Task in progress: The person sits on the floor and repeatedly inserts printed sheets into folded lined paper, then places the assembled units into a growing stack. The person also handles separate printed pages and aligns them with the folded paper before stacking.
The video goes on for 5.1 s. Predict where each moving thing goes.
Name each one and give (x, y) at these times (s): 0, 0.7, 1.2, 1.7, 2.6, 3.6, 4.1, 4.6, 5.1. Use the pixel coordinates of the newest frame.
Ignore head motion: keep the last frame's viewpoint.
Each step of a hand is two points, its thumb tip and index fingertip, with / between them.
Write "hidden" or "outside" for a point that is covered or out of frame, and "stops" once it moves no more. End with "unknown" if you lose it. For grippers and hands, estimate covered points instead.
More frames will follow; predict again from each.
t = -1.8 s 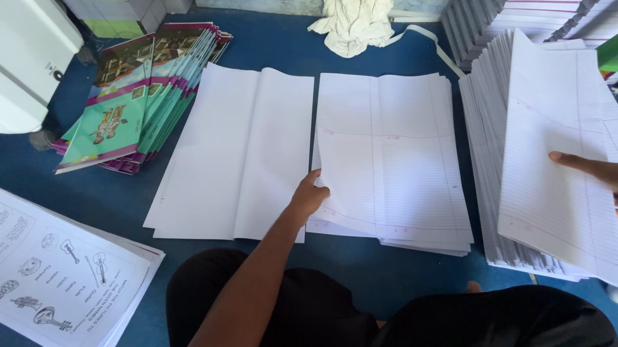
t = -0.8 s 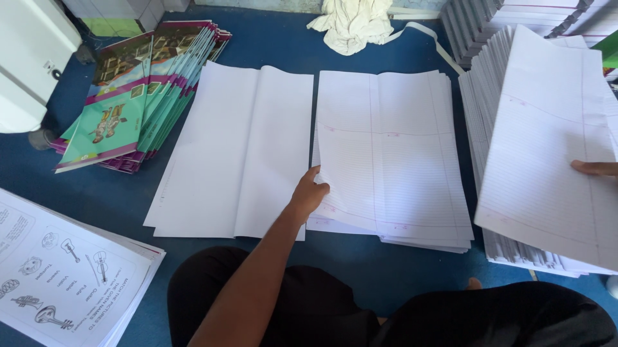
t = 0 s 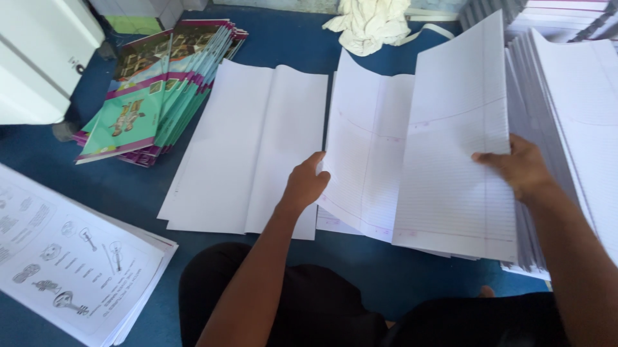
folded bundle of lined paper: (458, 145) (421, 159) (417, 160) (424, 165) (449, 167) hidden hidden hidden hidden
lined sheet with pink margins: (379, 154) (371, 156) (374, 152) (382, 152) (406, 158) (413, 165) (410, 165) stops
left hand: (323, 174)/(320, 153) (343, 187)/(346, 168) (352, 188)/(356, 173) (378, 197)/(384, 177) (402, 239)/(383, 194) (366, 198)/(370, 200) (366, 197)/(367, 199) (365, 199)/(367, 201) (369, 202)/(370, 204)
right hand: (474, 157)/(486, 145) (436, 170)/(446, 162) (435, 172)/(444, 163) (435, 179)/(448, 169) (439, 179)/(447, 176) (453, 177)/(445, 172) (440, 181)/(439, 171) (440, 183)/(436, 172) (449, 171)/(440, 181)

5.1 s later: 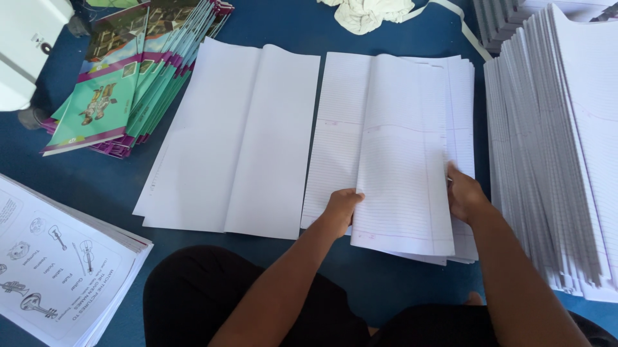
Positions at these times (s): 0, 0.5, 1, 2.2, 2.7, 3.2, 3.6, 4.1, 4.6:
lined sheet with pink margins: (406, 154) (405, 158) (402, 153) (398, 159) (398, 158) (394, 143) (350, 131) (289, 125) (292, 130)
blank white creased sheet: (238, 140) (238, 140) (238, 140) (238, 140) (238, 140) (238, 140) (240, 142) (216, 147) (221, 145)
left hand: (363, 194)/(365, 196) (368, 196)/(369, 197) (369, 189)/(369, 190) (357, 187)/(357, 189) (359, 191)/(358, 197) (258, 172)/(254, 174) (184, 198)/(165, 195) (185, 208)/(154, 200) (181, 203)/(156, 189)
right hand: (449, 163)/(438, 172) (427, 184)/(438, 183) (430, 172)/(443, 174) (420, 176)/(426, 188) (415, 182)/(428, 182) (406, 170)/(416, 168) (364, 160)/(371, 155) (308, 152)/(315, 147) (312, 157)/(318, 154)

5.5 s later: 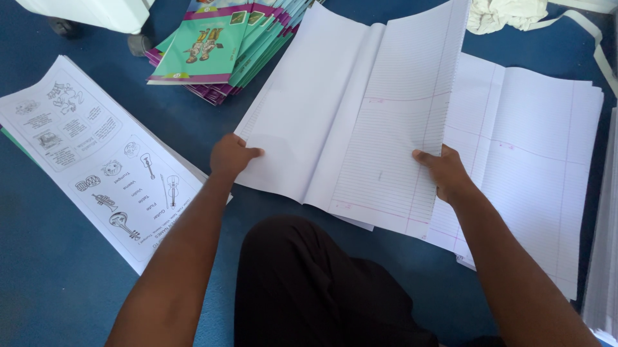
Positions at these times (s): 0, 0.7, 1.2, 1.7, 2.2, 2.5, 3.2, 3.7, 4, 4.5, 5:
lined sheet with pink margins: (401, 120) (405, 122) (405, 122) (406, 122) (406, 122) (405, 114) (403, 160) (420, 132) (427, 127) hidden hidden
blank white creased sheet: (321, 114) (325, 115) (325, 114) (326, 114) (327, 114) (327, 114) (376, 116) (369, 120) (374, 117) (401, 103) (419, 103)
left hand: (261, 154)/(242, 149) (265, 153)/(246, 137) (257, 156)/(240, 142) (258, 155)/(243, 146) (257, 141)/(252, 139) (285, 128)/(287, 129) (366, 157)/(364, 163) (321, 151)/(305, 141) (317, 137)/(322, 140) (334, 124)/(339, 127) (347, 123)/(351, 125)
right hand: (416, 152)/(417, 149) (421, 154)/(422, 152) (421, 153)/(422, 151) (422, 154)/(422, 152) (421, 154)/(421, 151) (420, 145)/(421, 141) (404, 150)/(403, 149) (397, 150)/(399, 148) (401, 144)/(401, 143) (420, 131)/(417, 129) (437, 131)/(430, 129)

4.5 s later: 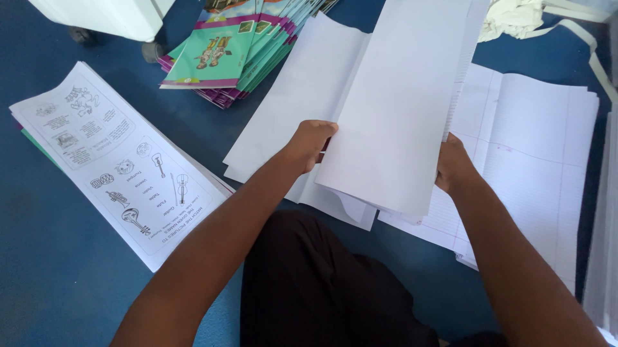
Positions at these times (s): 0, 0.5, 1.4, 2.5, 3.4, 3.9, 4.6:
blank white creased sheet: (398, 106) (415, 106) (417, 114) (515, 107) (535, 140) (465, 160) (462, 155)
left hand: (335, 127)/(340, 130) (347, 126)/(351, 128) (351, 128)/(354, 131) (440, 127)/(444, 134) (476, 158)/(467, 162) (423, 181)/(410, 181) (420, 178)/(413, 184)
right hand: (417, 133)/(414, 132) (433, 133)/(427, 132) (439, 130)/(427, 133) (530, 122)/(512, 117) (544, 175)/(550, 170) (487, 179)/(485, 178) (518, 187)/(484, 205)

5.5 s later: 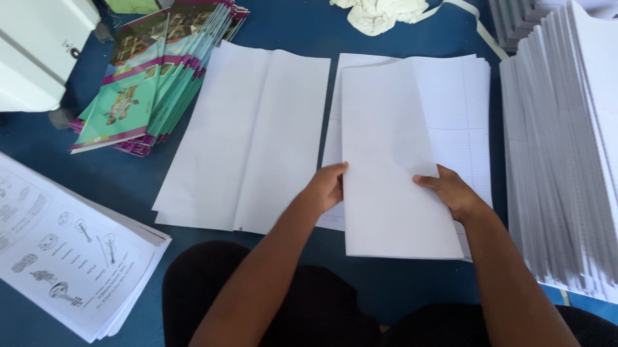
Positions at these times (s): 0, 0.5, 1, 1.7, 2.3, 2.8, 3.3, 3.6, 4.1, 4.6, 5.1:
blank white creased sheet: (391, 162) (392, 111) (439, 74) (442, 75) (444, 77) (427, 84) (365, 97) (310, 107) (177, 121) (8, 175) outside
left hand: (346, 163)/(355, 169) (352, 110)/(353, 110) (381, 89)/(385, 80) (384, 90)/(384, 86) (388, 96)/(389, 90) (379, 92)/(383, 89) (323, 82)/(326, 79) (264, 75)/(267, 70) (134, 78)/(135, 69) outside outside
right hand: (412, 179)/(422, 173) (416, 159)/(419, 150) (446, 134)/(451, 121) (445, 130)/(451, 116) (447, 128)/(450, 112) (434, 162)/(433, 159) (421, 154)/(419, 149) (386, 141)/(381, 134) (278, 122)/(279, 115) (148, 148)/(155, 139) (73, 203)/(76, 190)

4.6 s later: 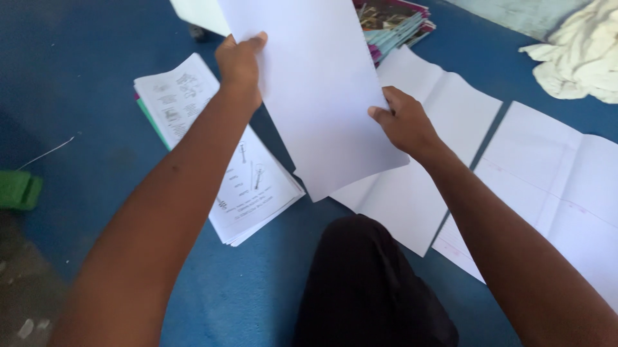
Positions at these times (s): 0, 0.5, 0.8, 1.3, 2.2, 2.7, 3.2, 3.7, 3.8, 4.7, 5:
blank white creased sheet: (314, 87) (229, 110) (211, 129) (212, 140) stops
left hand: (262, 36)/(262, 29) (177, 74)/(173, 69) (175, 110)/(169, 107) (181, 132)/(177, 135) (181, 138)/(159, 136) (185, 144)/(165, 146) (222, 114)/(210, 96) (348, 131)/(353, 126) (366, 139)/(373, 136) (460, 226)/(443, 219) (462, 223)/(442, 220)
right hand: (372, 109)/(374, 103) (282, 124)/(284, 116) (263, 145)/(269, 138) (257, 158)/(265, 147) (265, 163)/(265, 148) (268, 162)/(268, 144) (283, 130)/(293, 116) (381, 153)/(389, 139) (403, 161)/(411, 147) (519, 285)/(526, 262) (515, 302)/(529, 274)

